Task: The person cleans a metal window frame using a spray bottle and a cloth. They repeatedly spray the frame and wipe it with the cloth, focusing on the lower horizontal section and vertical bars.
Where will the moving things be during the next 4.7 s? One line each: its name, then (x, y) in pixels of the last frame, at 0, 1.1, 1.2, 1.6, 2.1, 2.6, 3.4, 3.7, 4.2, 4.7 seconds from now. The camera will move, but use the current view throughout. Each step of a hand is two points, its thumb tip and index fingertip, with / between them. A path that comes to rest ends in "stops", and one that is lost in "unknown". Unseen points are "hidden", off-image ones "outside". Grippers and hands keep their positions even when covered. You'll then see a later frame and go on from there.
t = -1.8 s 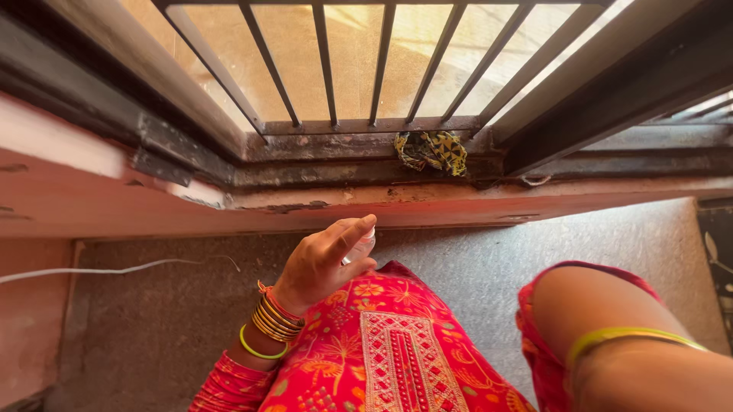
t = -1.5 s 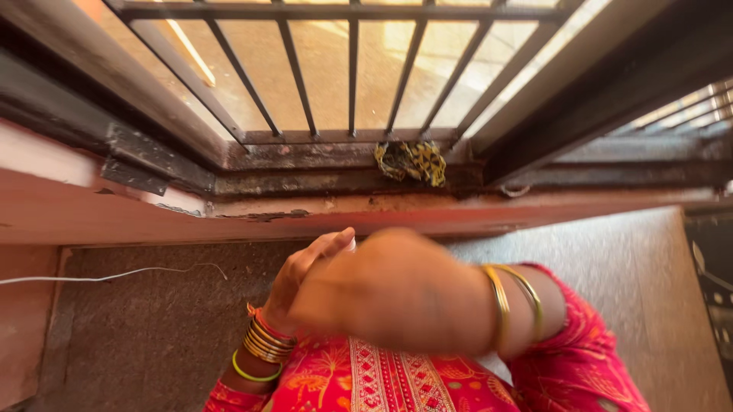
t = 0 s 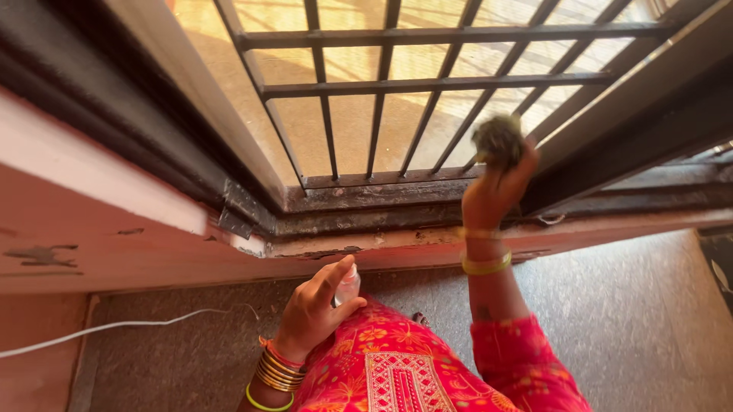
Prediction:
green and yellow patterned cloth: (498, 140) (473, 158) (486, 164) (512, 189) (531, 276) (514, 273) (421, 129) (410, 131) (424, 149) (436, 96)
small clear spray bottle: (347, 286) (466, 249) (484, 239) (553, 228) (536, 259) (512, 273) (514, 263) (529, 261) (541, 231) (529, 246)
left hand: (365, 304)/(348, 253) (471, 272)/(471, 221) (488, 265)/(489, 209) (572, 254)/(559, 209) (556, 283)/(541, 242) (513, 272)/(516, 251) (423, 132)/(409, 113) (407, 130)/(403, 115) (427, 139)/(412, 119) (457, 90)/(447, 85)
right hand: (501, 144)/(510, 128) (477, 156)/(473, 142) (485, 170)/(486, 152) (527, 198)/(528, 184) (539, 274)/(504, 238) (520, 272)/(496, 245) (510, 264)/(500, 249) (522, 257)/(516, 247) (536, 234)/(532, 222) (525, 250)/(520, 236)

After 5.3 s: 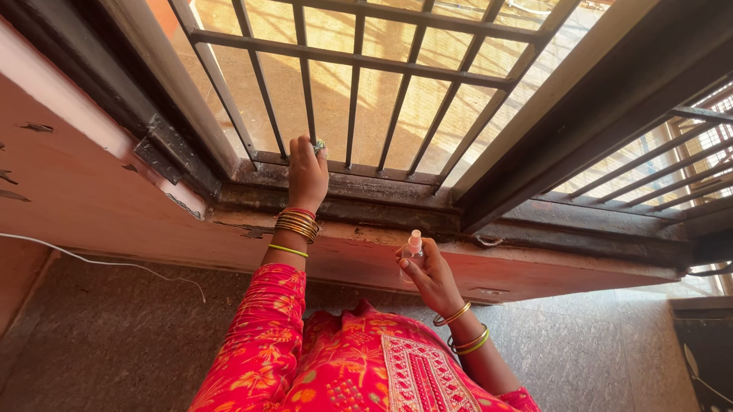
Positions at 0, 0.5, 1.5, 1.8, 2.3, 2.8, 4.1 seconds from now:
green and yellow patterned cloth: (318, 147) (301, 71) (314, 156) (266, 162) (215, 61) (256, 144) (385, 155)
small clear spray bottle: (411, 257) (404, 261) (398, 260) (376, 256) (349, 258) (351, 229) (397, 286)
left hand: (323, 148)/(311, 140) (317, 68)/(308, 63) (317, 161)/(307, 150) (270, 169)/(261, 146) (231, 66)/(226, 45) (267, 146)/(257, 137) (385, 163)/(382, 135)
right hand: (403, 261)/(406, 249) (394, 263)/(399, 253) (388, 262)/(395, 251) (367, 259)/(372, 248) (343, 254)/(348, 245) (357, 227)/(354, 212) (403, 288)/(401, 271)

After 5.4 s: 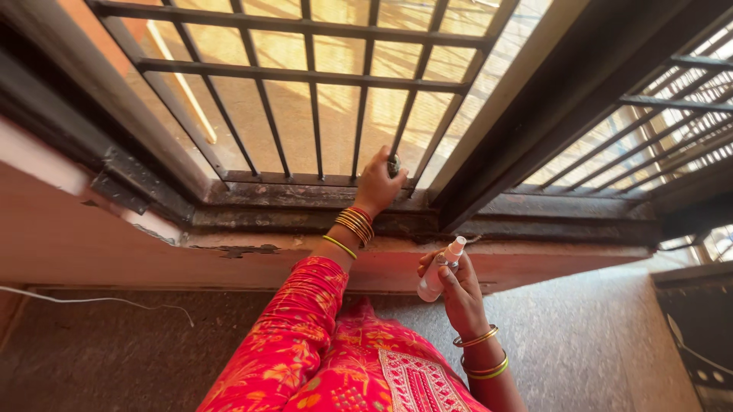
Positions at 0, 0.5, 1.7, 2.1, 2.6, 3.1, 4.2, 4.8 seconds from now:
green and yellow patterned cloth: (393, 166) (366, 173) (364, 163) (356, 171) (267, 142) (250, 99) (267, 159) (230, 165)
small clear spray bottle: (440, 270) (436, 252) (445, 271) (417, 271) (375, 289) (383, 340) (444, 338) (363, 314)
left hand: (405, 168)/(390, 148) (365, 178)/(360, 153) (375, 165)/(357, 145) (357, 182)/(350, 158) (269, 143)/(256, 123) (274, 91)/(256, 90) (281, 156)/(264, 153) (237, 170)/(217, 151)
right hand: (443, 266)/(436, 253) (438, 250)/(431, 237) (446, 264)/(440, 254) (417, 268)/(413, 259) (378, 287)/(374, 277) (387, 335)/(384, 324) (445, 334)/(440, 323) (363, 309)/(362, 301)

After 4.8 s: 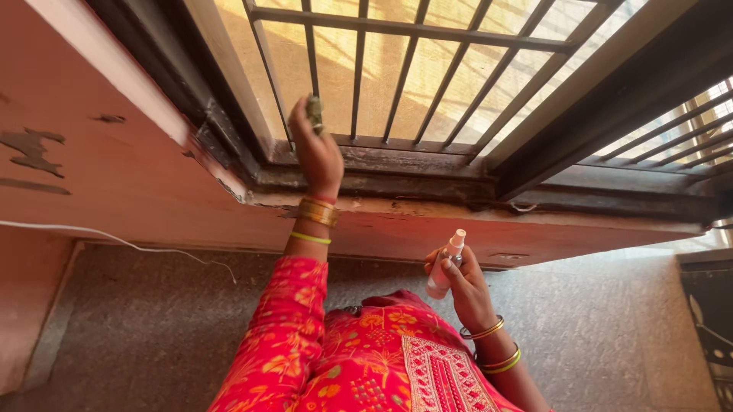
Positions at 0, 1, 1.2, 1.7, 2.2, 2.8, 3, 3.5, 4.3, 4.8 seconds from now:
green and yellow patterned cloth: (314, 113) (303, 29) (316, 105) (295, 89) (283, 42) (306, 105) (299, 48) (308, 119) (334, 156) hidden
small clear spray bottle: (444, 265) (425, 244) (425, 238) (438, 213) (444, 227) (432, 237) (429, 255) (404, 290) (440, 297) (497, 317)
left hand: (319, 119)/(304, 98) (329, 27)/(322, 42) (335, 95)/(323, 109) (316, 79)/(302, 86) (299, 35)/(294, 39) (324, 101)/(306, 97) (318, 48)/(299, 36) (311, 125)/(310, 104) (332, 163)/(331, 147) (437, 173)/(425, 153)
right hand: (446, 260)/(441, 253) (423, 247)/(428, 221) (424, 242)/(454, 201) (446, 204)/(499, 153) (451, 215)/(474, 171) (447, 228)/(469, 183) (432, 243)/(460, 198) (387, 286)/(420, 236) (420, 299)/(457, 247) (474, 314)/(516, 268)

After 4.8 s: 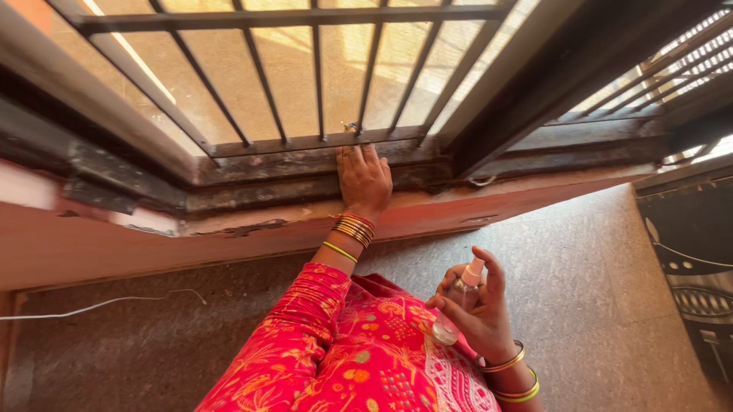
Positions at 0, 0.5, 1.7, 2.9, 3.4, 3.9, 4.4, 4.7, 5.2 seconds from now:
green and yellow patterned cloth: hidden hidden hidden hidden hidden (244, 169) (210, 165) (189, 162) (204, 164)
small clear spray bottle: (459, 301) (470, 282) (401, 190) (432, 136) (437, 142) (399, 163) (351, 155) (333, 179) (339, 184)
left hand: (384, 160)/(368, 141) (411, 156)/(416, 135) (351, 173)/(324, 143) (314, 163)/(271, 151) (435, 184)/(415, 140) (253, 182)/(254, 167) (200, 174)/(177, 152) (192, 173)/(178, 159) (202, 176)/(194, 163)
right hand: (437, 303)/(470, 249) (450, 291)/(469, 231) (383, 199)/(419, 159) (419, 147)/(461, 101) (423, 156)/(467, 110) (390, 172)/(426, 121) (344, 166)/(374, 112) (327, 192)/(349, 138) (334, 195)/(355, 142)

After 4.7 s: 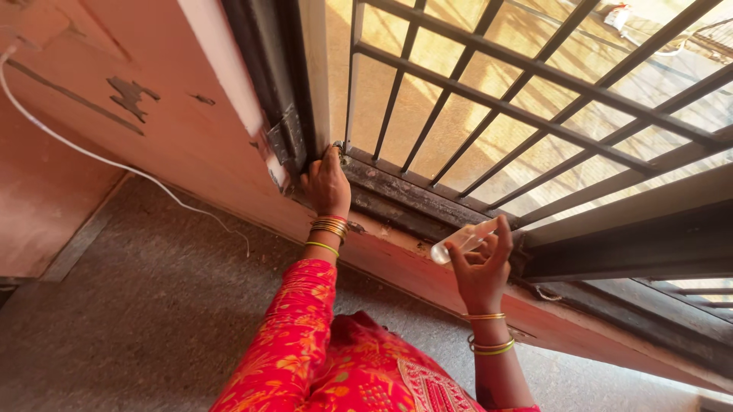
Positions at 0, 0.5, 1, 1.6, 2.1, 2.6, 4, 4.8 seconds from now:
green and yellow patterned cloth: (340, 153) (349, 161) (454, 209) (519, 239) (585, 270) hidden (399, 194) hidden
small clear spray bottle: (463, 240) (466, 247) (506, 266) (598, 326) (613, 334) (637, 350) (549, 287) (526, 296)
left hand: (336, 163)/(334, 147) (342, 169)/(343, 157) (446, 211)/(452, 197) (545, 264)/(548, 236) (560, 282)/(581, 274) (573, 266)/(587, 247) (391, 202)/(396, 186) (472, 229)/(479, 215)
right hand: (448, 246)/(503, 217) (453, 253)/(504, 223) (490, 271)/(552, 246) (575, 323)/(656, 320) (589, 333)/(676, 330) (610, 347)/(699, 342) (530, 292)/(600, 267) (510, 301)/(575, 277)

